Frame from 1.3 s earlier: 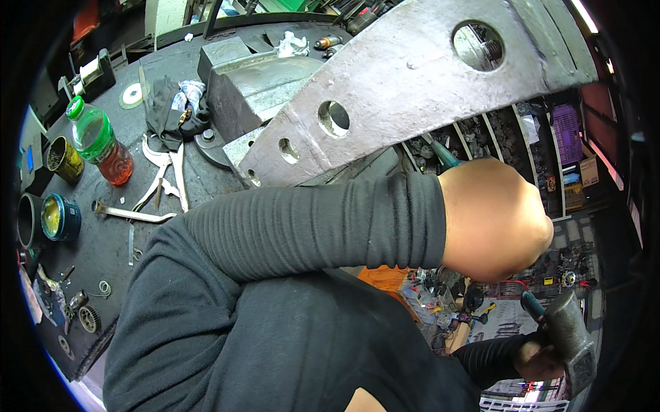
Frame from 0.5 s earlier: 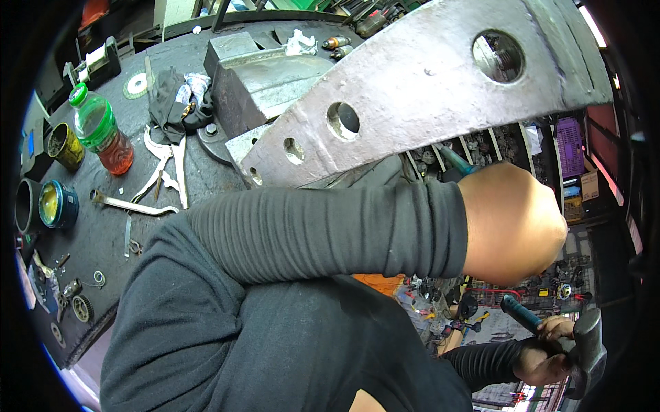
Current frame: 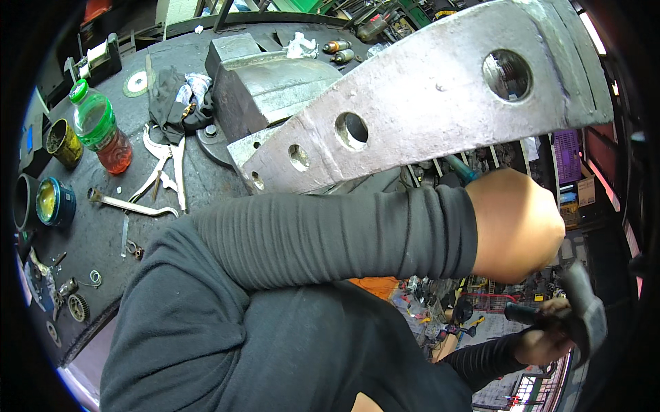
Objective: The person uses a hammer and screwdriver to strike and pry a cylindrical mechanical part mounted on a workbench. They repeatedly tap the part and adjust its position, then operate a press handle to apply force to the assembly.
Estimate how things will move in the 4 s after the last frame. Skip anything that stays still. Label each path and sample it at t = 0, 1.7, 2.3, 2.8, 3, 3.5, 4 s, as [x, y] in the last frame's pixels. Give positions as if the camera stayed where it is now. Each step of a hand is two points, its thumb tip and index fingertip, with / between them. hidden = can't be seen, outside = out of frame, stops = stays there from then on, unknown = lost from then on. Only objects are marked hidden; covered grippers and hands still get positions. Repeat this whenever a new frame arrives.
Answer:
claw hammer with blue grip: [557, 321] [558, 313] [561, 305] [555, 283] [551, 279] [540, 267] [531, 257]
blue-handled screwdriver: [468, 174] [471, 175] [470, 164] [466, 157] [464, 156] [462, 154] [456, 167]
left hand: [526, 251]/[522, 236] [521, 259]/[522, 244] [521, 243]/[522, 228] [520, 230]/[519, 218] [520, 222]/[515, 211] [507, 219]/[505, 210] [491, 238]/[491, 227]
right hand: [566, 342]/[572, 302] [569, 335]/[576, 314] [571, 329]/[572, 293] [565, 295]/[567, 268] [556, 290]/[557, 264] [555, 281]/[558, 246] [545, 272]/[536, 241]

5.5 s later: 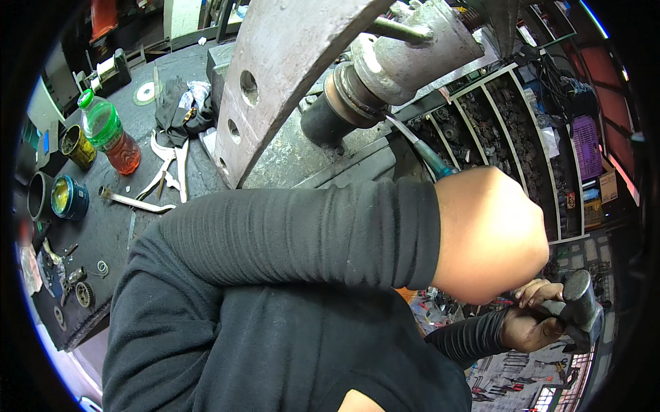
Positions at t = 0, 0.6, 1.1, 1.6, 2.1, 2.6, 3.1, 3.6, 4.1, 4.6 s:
claw hammer with blue grip: [552, 308] [544, 282] [532, 261] [528, 263] [537, 269] [539, 263] [549, 257] [554, 247] [568, 247] [574, 243]
blue-handled screwdriver: [438, 167] [444, 160] [424, 166] [425, 165] [437, 142] [442, 142] [444, 140] [452, 134] [458, 132] [462, 132]
left hand: [485, 269]/[493, 255] [496, 244]/[503, 229] [462, 264]/[468, 238] [467, 253]/[475, 235] [500, 216]/[503, 202] [508, 215]/[506, 199] [514, 208]/[510, 197] [527, 197]/[524, 190] [533, 190]/[531, 183] [541, 186]/[539, 175]
right hand: [561, 324]/[543, 296] [559, 299]/[551, 263] [555, 276]/[560, 235] [550, 279]/[557, 236] [548, 284]/[558, 247] [561, 279]/[563, 246] [566, 270]/[563, 238] [572, 256]/[575, 227] [591, 250]/[588, 221] [604, 242]/[599, 209]

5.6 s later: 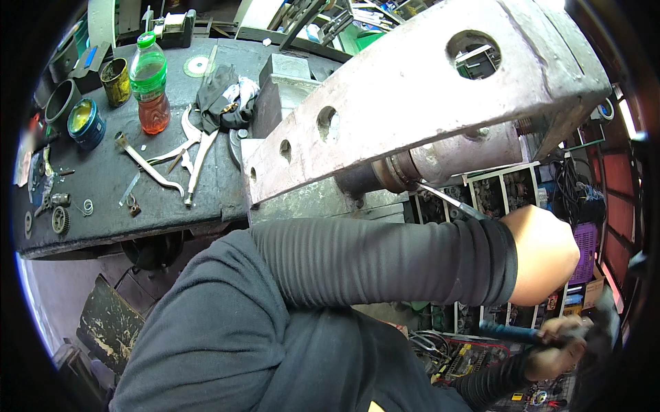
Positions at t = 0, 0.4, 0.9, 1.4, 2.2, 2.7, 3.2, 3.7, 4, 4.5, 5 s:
claw hammer with blue grip: [552, 337] [547, 329] [557, 328] [564, 331] [479, 344] [424, 318] [401, 305] [408, 299] [401, 290] [404, 294] [398, 262]
blue-handled screwdriver: [476, 214] [478, 213] [476, 208] [477, 207] [433, 286] [521, 355] [108, 271] [105, 189] stops
ring wrench with curved pry tip: [147, 167] [147, 167] [147, 167] [147, 167] [147, 167] [147, 167] [147, 167] [147, 167] [147, 167] [150, 170] [148, 189]
left hand: [535, 275]/[535, 267] [536, 272]/[536, 264] [539, 265]/[540, 259] [539, 265]/[539, 260] [430, 351]/[431, 343] [411, 346]/[416, 355] [108, 188]/[97, 196] [124, 200]/[127, 182] [123, 184]/[125, 164] [149, 185]/[157, 172] [137, 193]/[144, 181]
right hand: [577, 338]/[578, 312] [583, 322]/[578, 298] [594, 319]/[594, 294] [599, 323]/[597, 294] [498, 344]/[492, 325] [423, 306]/[418, 297] [398, 295]/[393, 285] [410, 289]/[408, 280] [405, 276]/[406, 266] [413, 273]/[406, 271] [405, 236]/[404, 230]

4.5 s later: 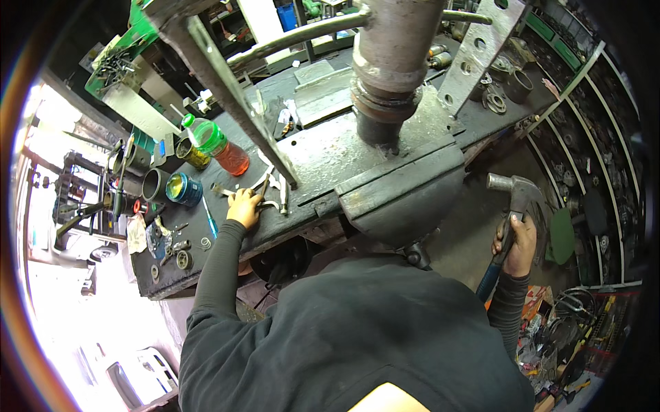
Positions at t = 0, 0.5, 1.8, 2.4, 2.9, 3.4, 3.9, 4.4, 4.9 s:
claw hammer with blue grip: [505, 242] [497, 207] [441, 112] [466, 109] [466, 109] hidden hidden hidden hidden
ring wrench with curved pry tip: [251, 200] [239, 210] [418, 284] [519, 136] [523, 129] [503, 116] [496, 109] [489, 107] [464, 103]
left hand: [256, 211]/[259, 199] [235, 217]/[236, 206] [406, 313]/[360, 302] [488, 139]/[478, 116] [519, 161]/[522, 143] [509, 123]/[503, 119] [501, 119]/[495, 113] [495, 114]/[490, 109] [492, 124]/[488, 117]
right hand: [514, 215]/[507, 215] [497, 175]/[496, 169] [431, 120]/[428, 110] [575, 156]/[562, 141] [597, 148]/[581, 161] [588, 148]/[573, 159] [583, 140]/[571, 150] [575, 140]/[562, 153] [556, 124]/[548, 143]

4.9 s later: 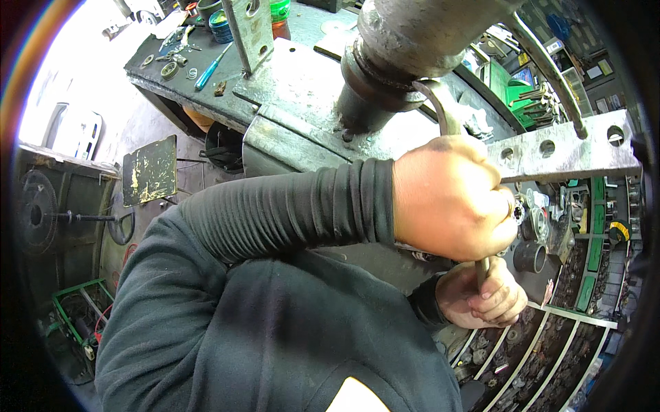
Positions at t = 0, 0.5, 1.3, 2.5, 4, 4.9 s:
ring wrench with curved pry tip: [469, 185] [460, 182] [512, 197] [491, 181] [537, 179] [538, 180]
left hand: [468, 232]/[472, 220] [464, 239]/[464, 226] [509, 243]/[506, 225] [499, 243]/[491, 234] [541, 295]/[533, 283] [549, 305]/[531, 303]
right hand: [520, 317]/[494, 319] [510, 306]/[486, 316] [563, 356]/[551, 344] [560, 361]/[552, 327] [566, 361]/[560, 322] [578, 356]/[572, 323]

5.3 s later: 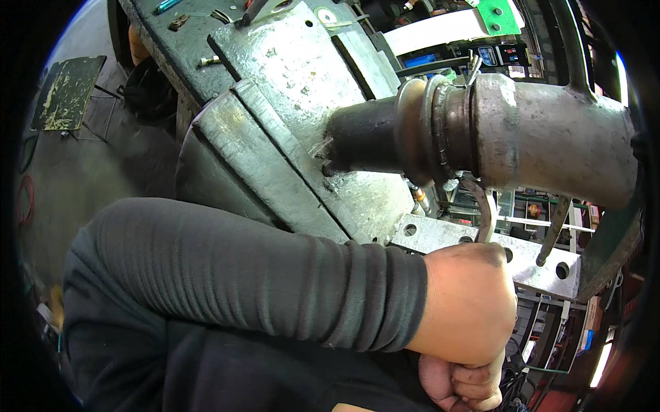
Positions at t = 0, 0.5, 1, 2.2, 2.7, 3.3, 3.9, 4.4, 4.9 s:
ring wrench with curved pry tip: [480, 268] [475, 267] [431, 282] [412, 296] [450, 270] [456, 240] [456, 237] [455, 239] [430, 320]
left hand: [465, 337]/[458, 330] [469, 329]/[469, 317] [435, 322]/[448, 312] [269, 210]/[279, 184] [265, 201]/[280, 182] [275, 208]/[289, 197] [276, 208]/[294, 200] [276, 207]/[292, 202] [275, 185]/[288, 170]
right hand: [505, 406]/[497, 389] [497, 407]/[488, 390] [459, 385]/[450, 372] [472, 332]/[450, 329] [473, 360]/[463, 348] [487, 329]/[472, 319] [479, 328]/[467, 318] [483, 327]/[469, 317] [478, 367]/[458, 357]

